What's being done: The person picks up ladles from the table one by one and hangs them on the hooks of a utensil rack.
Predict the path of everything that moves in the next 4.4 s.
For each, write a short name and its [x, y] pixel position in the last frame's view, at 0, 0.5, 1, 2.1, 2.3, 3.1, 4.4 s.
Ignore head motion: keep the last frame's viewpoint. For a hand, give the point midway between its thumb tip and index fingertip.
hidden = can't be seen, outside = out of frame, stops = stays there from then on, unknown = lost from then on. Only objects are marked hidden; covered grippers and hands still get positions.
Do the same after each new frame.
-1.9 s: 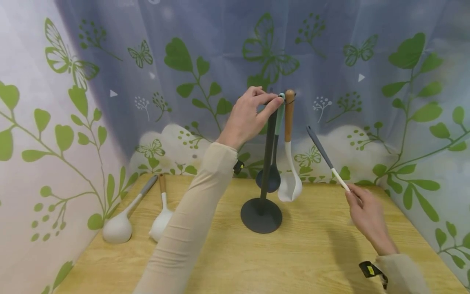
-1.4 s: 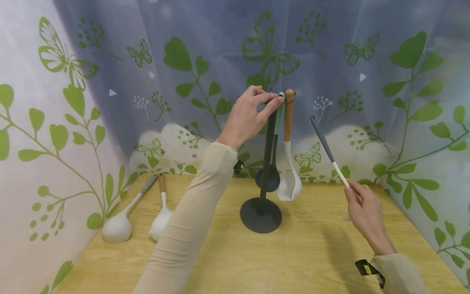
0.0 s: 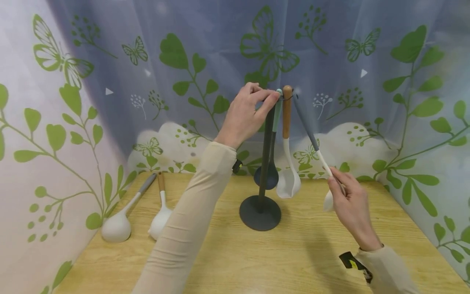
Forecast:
white ladle with dark grey handle: [319, 154] [316, 154] [310, 154] [296, 158] [293, 159] [289, 158] [287, 158]
left hand: [275, 99] [276, 99] [276, 99] [276, 99] [276, 100] [267, 99] [266, 96]
right hand: [322, 171] [320, 169] [315, 170] [296, 178] [292, 179] [289, 170] [272, 95]

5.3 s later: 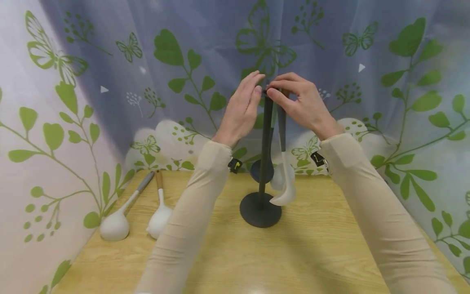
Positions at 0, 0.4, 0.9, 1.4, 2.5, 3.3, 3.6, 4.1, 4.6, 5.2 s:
white ladle with wooden handle: [162, 201] [162, 201] [162, 201] [162, 201] [162, 201] [172, 195] [173, 195] [173, 192] [166, 183] [162, 162]
left hand: [262, 85] [246, 97] [240, 118] [230, 148] [191, 182] [180, 198] [179, 201] [174, 202] [167, 192] [164, 176]

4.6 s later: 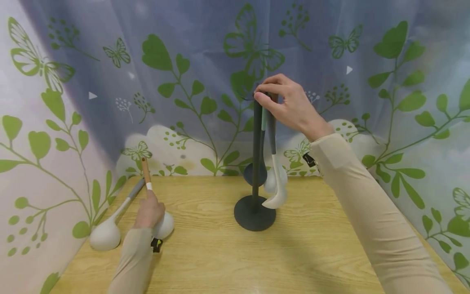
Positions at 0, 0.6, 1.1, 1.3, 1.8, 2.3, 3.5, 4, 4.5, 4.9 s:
white ladle with wooden handle: [150, 189] [145, 169] [158, 156] [166, 153] [189, 146] [205, 139] [223, 135] [226, 136] [229, 138] [233, 139]
left hand: [159, 197] [155, 181] [168, 171] [174, 168] [193, 162] [208, 157] [219, 148] [223, 150] [226, 152] [232, 155]

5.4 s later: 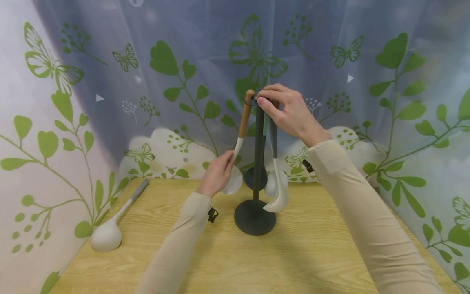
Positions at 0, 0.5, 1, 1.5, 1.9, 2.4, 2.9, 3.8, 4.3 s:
left hand: [237, 157] [236, 154] [237, 155] [228, 157] [221, 161] [209, 172] [199, 182] [175, 187] [153, 196]

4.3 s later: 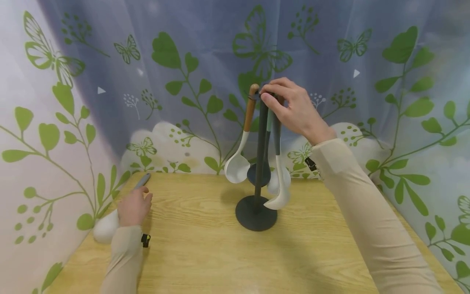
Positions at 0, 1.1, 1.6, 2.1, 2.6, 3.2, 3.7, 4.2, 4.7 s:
white ladle with light grey handle: [126, 203] [124, 204] [125, 204] [121, 194] [120, 181] [127, 173] [129, 170] [139, 164] [154, 161]
left hand: [155, 191] [127, 204] [127, 206] [124, 196] [126, 182] [134, 176] [136, 175] [145, 171] [157, 167]

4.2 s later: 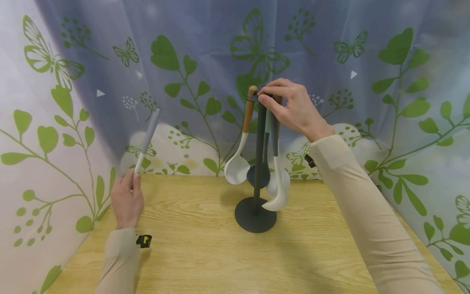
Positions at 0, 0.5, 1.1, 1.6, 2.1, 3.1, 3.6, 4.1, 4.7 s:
white ladle with light grey handle: [138, 166] [152, 163] [166, 161] [183, 152] [196, 148] [209, 145] [210, 145] [214, 148] [219, 147]
left hand: [144, 173] [156, 168] [169, 166] [184, 159] [198, 156] [209, 154] [211, 155] [214, 157] [218, 154]

